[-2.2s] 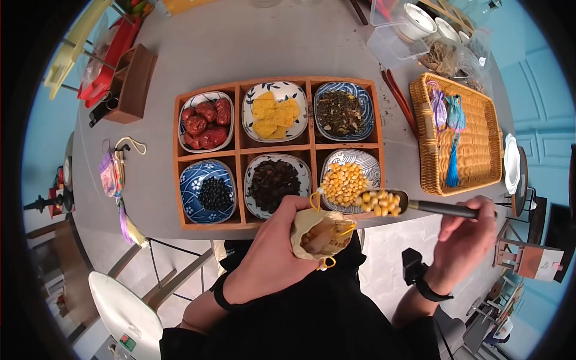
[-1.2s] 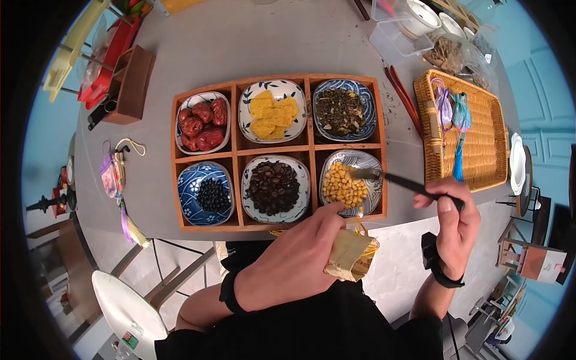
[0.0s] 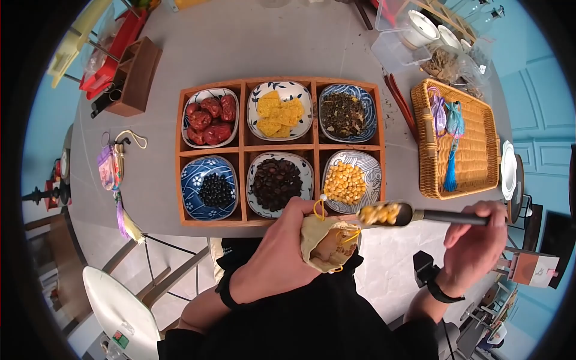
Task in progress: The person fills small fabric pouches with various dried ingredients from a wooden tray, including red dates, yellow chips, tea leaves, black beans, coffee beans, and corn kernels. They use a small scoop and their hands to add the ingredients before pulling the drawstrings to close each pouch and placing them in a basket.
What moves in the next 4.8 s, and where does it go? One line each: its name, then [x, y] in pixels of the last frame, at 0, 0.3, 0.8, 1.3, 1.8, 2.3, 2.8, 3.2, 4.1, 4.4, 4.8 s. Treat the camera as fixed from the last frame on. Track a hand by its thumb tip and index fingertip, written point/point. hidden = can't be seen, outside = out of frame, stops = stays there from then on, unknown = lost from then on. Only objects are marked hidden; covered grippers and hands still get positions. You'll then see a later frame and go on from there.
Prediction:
metal scoop with black handle: [427, 215] [432, 222] [397, 171] [383, 192] [425, 203] [432, 172] [394, 168] stops
beige pouch with yellow drawstring and tassel: [328, 243] [330, 245] [345, 252] [348, 249] [333, 239] [294, 251] [286, 219] [275, 230] [293, 210] [339, 224] [357, 198]
left hand: [335, 261]/[319, 215] [335, 257]/[322, 216] [341, 266]/[337, 225] [340, 263]/[338, 222] [337, 256]/[324, 213] [312, 273]/[304, 227] [300, 241]/[278, 195] [259, 230]/[265, 200] [201, 162]/[223, 159] [368, 204]/[363, 206] [384, 146]/[394, 170]
right hand: [502, 214]/[478, 212] [505, 245]/[478, 231] [437, 187]/[423, 179] [424, 185]/[408, 188] [490, 202]/[471, 201] [466, 214]/[458, 197] [362, 250]/[378, 226] [296, 233]/[304, 224] [406, 203]/[402, 167] [419, 183]/[452, 93] [323, 212]/[369, 168]

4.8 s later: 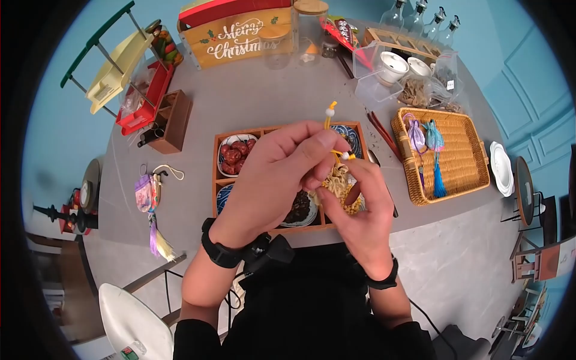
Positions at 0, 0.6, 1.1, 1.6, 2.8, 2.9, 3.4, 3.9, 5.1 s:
beige pouch with yellow drawstring and tassel: [337, 183] [358, 200] [458, 162] [450, 140] [447, 137] stops
pink and purple pouch with purple tassel: [144, 193] [144, 193] [144, 193] [144, 193] [139, 192] [128, 195] [171, 264] [207, 255] [239, 260]
left hand: [326, 135]/[340, 150] [343, 158]/[350, 155] [191, 187]/[200, 177] [192, 195]/[198, 187] [140, 202]/[138, 204] [126, 209]/[126, 209] [154, 261]/[155, 257] [193, 254]/[190, 243] [244, 275]/[243, 238]
right hand: [319, 198]/[340, 163] [362, 215]/[371, 200] [461, 159]/[466, 162] [449, 133]/[452, 134] [417, 192]/[416, 188] [407, 197]/[405, 192] [204, 279]/[183, 255] [227, 262]/[224, 253] [259, 272]/[240, 253]

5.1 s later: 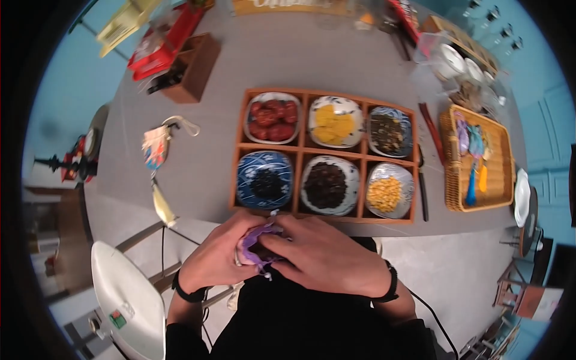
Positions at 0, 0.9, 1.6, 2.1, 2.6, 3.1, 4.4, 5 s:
metal scoop with black handle: [422, 183] [440, 184] [426, 129] [420, 140] [418, 141] [417, 143] [432, 160] [430, 135]
pink and purple pouch with purple tassel: [258, 247] [296, 216] [338, 201] [319, 170] [317, 173] [325, 156] [353, 154] [310, 140]
left hand: [261, 264]/[267, 221] [291, 253]/[288, 205] [326, 257]/[328, 205] [317, 230]/[316, 190] [310, 227]/[304, 179] [317, 211]/[318, 170] [352, 190]/[353, 154] [313, 193]/[321, 153]
right hand: [282, 266]/[263, 242] [460, 204]/[459, 200] [449, 148]/[444, 137] [447, 138]/[436, 137] [446, 140]/[436, 137] [447, 141]/[435, 140] [478, 187]/[464, 170] [451, 147]/[443, 138]

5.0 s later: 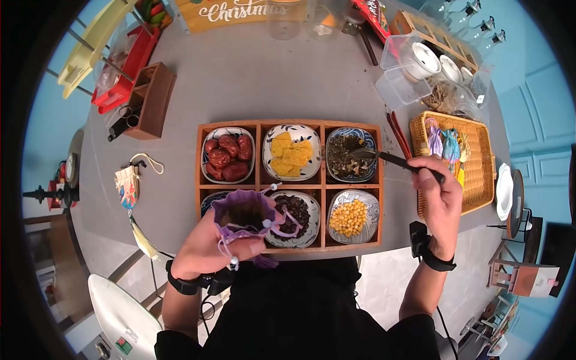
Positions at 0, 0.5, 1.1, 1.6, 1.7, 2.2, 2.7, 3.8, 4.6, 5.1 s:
metal scoop with black handle: [394, 159] [391, 154] [384, 163] [398, 165] [404, 167] [357, 226] [418, 171] [389, 171] [386, 160] [383, 161]
pink and purple pouch with purple tassel: [245, 217] [250, 226] [241, 218] [275, 218] [284, 218] [307, 219] [294, 217] [271, 234] [277, 236] [279, 245]
left hand: [264, 247]/[271, 201] [257, 249]/[264, 204] [255, 251]/[268, 199] [290, 246]/[290, 201] [298, 243]/[294, 199] [321, 244]/[317, 201] [305, 243]/[305, 204] [288, 267]/[286, 211] [285, 264]/[290, 221] [289, 272]/[292, 224]
right hand: [417, 174]/[409, 164] [416, 170]/[408, 160] [416, 161]/[400, 161] [441, 167]/[424, 163] [451, 171]/[433, 169] [392, 238]/[388, 232] [450, 189]/[450, 180] [400, 178]/[406, 173] [412, 151]/[400, 157] [406, 151]/[397, 155]

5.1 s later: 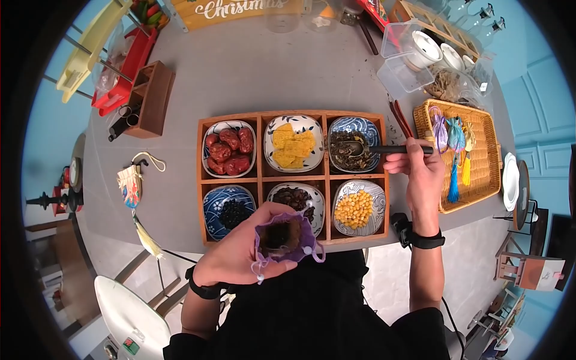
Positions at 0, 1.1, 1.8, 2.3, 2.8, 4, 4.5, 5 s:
metal scoop with black handle: [387, 149] [368, 223] [391, 156] [394, 138] [388, 151] [387, 220] [426, 187] [405, 200]
pink and purple pouch with purple tassel: [283, 238] [307, 222] [290, 216] [286, 219] [286, 222] [304, 229] [223, 244] [267, 288]
left hand: [293, 266]/[295, 216] [323, 241]/[315, 194] [311, 237]/[303, 192] [307, 242]/[299, 192] [303, 244]/[291, 196] [322, 244]/[310, 197] [272, 262]/[289, 233] [285, 279]/[305, 269]
right hand: [411, 139]/[401, 144] [406, 232]/[402, 224] [412, 164]/[404, 156] [416, 144]/[407, 138] [416, 140]/[402, 147] [442, 232]/[427, 227] [443, 210]/[440, 196] [400, 234]/[405, 202]

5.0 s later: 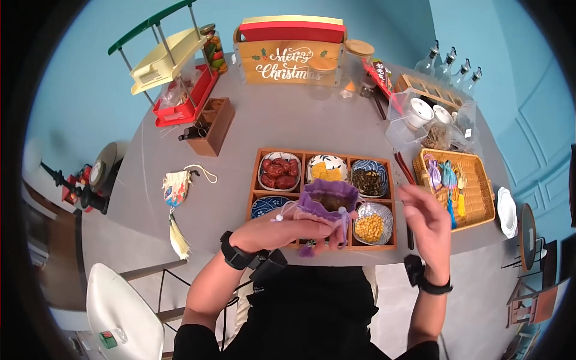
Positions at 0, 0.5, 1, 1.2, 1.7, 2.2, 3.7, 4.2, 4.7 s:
pink and purple pouch with purple tassel: [327, 206] [328, 200] [339, 218] [363, 214] [400, 198] [489, 213] [436, 180] stops
cream pouch with red and blue print: [176, 187] [176, 187] [176, 187] [176, 187] [176, 187] [176, 187] [176, 186] [180, 216] [253, 255]
left hand: [330, 226]/[341, 227] [310, 177]/[329, 180] [338, 168]/[349, 184] [379, 186]/[371, 202] [389, 152]/[394, 172] [305, 213]/[314, 194] [176, 190]/[174, 191] [154, 226]/[164, 222] [239, 257]/[242, 246]
right hand: [403, 213]/[403, 191] [355, 198]/[353, 204] [389, 185]/[384, 192] [384, 163]/[380, 156] [382, 207]/[391, 186] [483, 218]/[481, 217] [425, 239]/[421, 235] [295, 271]/[283, 252] [261, 263]/[260, 252]

